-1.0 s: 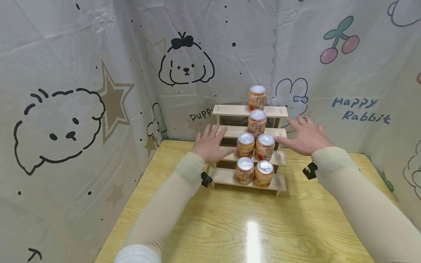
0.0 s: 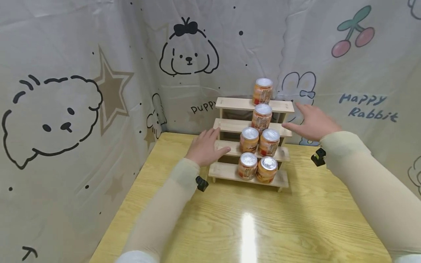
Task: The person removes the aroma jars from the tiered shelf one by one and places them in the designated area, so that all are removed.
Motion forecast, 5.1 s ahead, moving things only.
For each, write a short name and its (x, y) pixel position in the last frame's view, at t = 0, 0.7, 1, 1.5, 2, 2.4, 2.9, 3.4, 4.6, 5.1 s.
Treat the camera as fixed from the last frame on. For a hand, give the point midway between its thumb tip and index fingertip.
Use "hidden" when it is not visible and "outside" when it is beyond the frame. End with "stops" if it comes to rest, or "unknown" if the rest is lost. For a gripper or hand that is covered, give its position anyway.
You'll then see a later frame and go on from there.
orange aroma can with silver lid: (262, 91) (262, 91) (262, 91) (260, 91) (259, 91) (261, 90) (290, 88) (318, 107) (295, 155) (295, 156)
left hand: (224, 137) (211, 157) (214, 164) stops
right hand: (286, 112) (271, 91) (265, 84) (258, 85) (256, 87) (259, 85) (287, 84) (313, 104) (291, 151) (291, 150)

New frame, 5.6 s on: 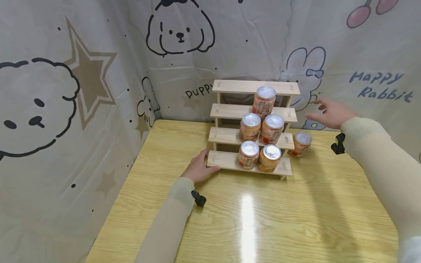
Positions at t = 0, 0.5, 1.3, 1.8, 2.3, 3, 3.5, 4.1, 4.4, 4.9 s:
orange aroma can with silver lid: (264, 101) (264, 101) (264, 101) (263, 101) (266, 98) (304, 92) (330, 111) (329, 135) (322, 144) (320, 146)
right hand: (305, 109) (289, 92) (260, 97) (259, 97) (261, 95) (298, 88) (324, 107) (323, 134) (319, 141) (317, 142)

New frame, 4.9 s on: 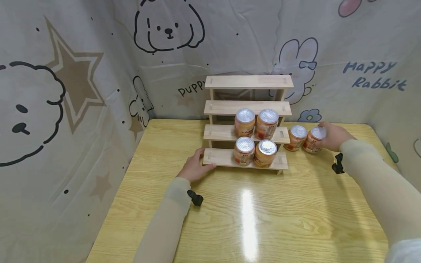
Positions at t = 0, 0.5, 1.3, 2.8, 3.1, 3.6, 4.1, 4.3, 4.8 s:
orange aroma can with silver lid: (314, 140) (314, 141) (313, 150) stops
orange aroma can with silver lid: (266, 124) (266, 124) (266, 124) (265, 125) (266, 125) (284, 122) (307, 125) (310, 133) (306, 142)
right hand: (312, 136) (313, 137) (305, 107) (260, 120) (261, 120) (277, 118) (297, 121) (301, 128) (299, 138)

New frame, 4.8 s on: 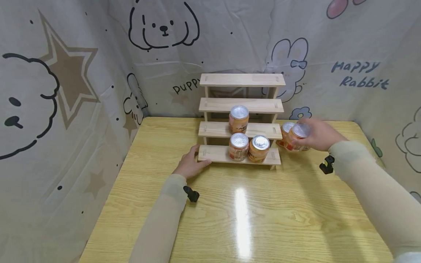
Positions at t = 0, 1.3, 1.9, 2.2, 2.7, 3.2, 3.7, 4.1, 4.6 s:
orange aroma can with silver lid: (297, 137) (290, 150) (286, 152) stops
orange aroma can with silver lid: (239, 119) (239, 119) (239, 119) (239, 119) (239, 119) (239, 119) (238, 119) (238, 119) (247, 116)
right hand: (290, 134) (284, 143) (279, 120) (270, 114) (247, 110) (234, 116) (232, 118) (233, 118) (242, 113)

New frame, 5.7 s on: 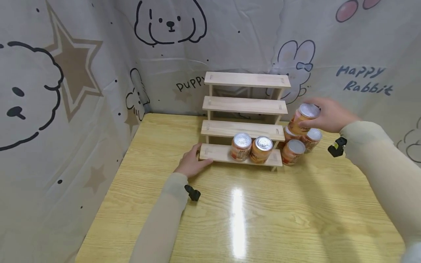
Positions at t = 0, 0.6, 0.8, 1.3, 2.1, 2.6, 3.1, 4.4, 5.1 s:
orange aroma can with silver lid: (304, 119) (325, 134) (325, 139) (317, 150) (314, 155) (315, 156) (318, 151) stops
right hand: (296, 115) (317, 129) (317, 134) (310, 147) (307, 151) (307, 150) (304, 143) (257, 145) (265, 147)

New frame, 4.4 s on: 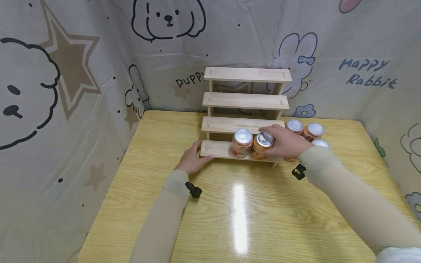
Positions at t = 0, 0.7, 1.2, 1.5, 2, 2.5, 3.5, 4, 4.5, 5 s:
orange aroma can with silver lid: (262, 145) (270, 146) (294, 150) (303, 156) (300, 164) (297, 165) (292, 172) (292, 172) hidden hidden
right hand: (258, 141) (266, 144) (286, 147) (295, 154) (293, 161) (292, 162) (269, 142) (243, 139) (237, 140) (243, 137)

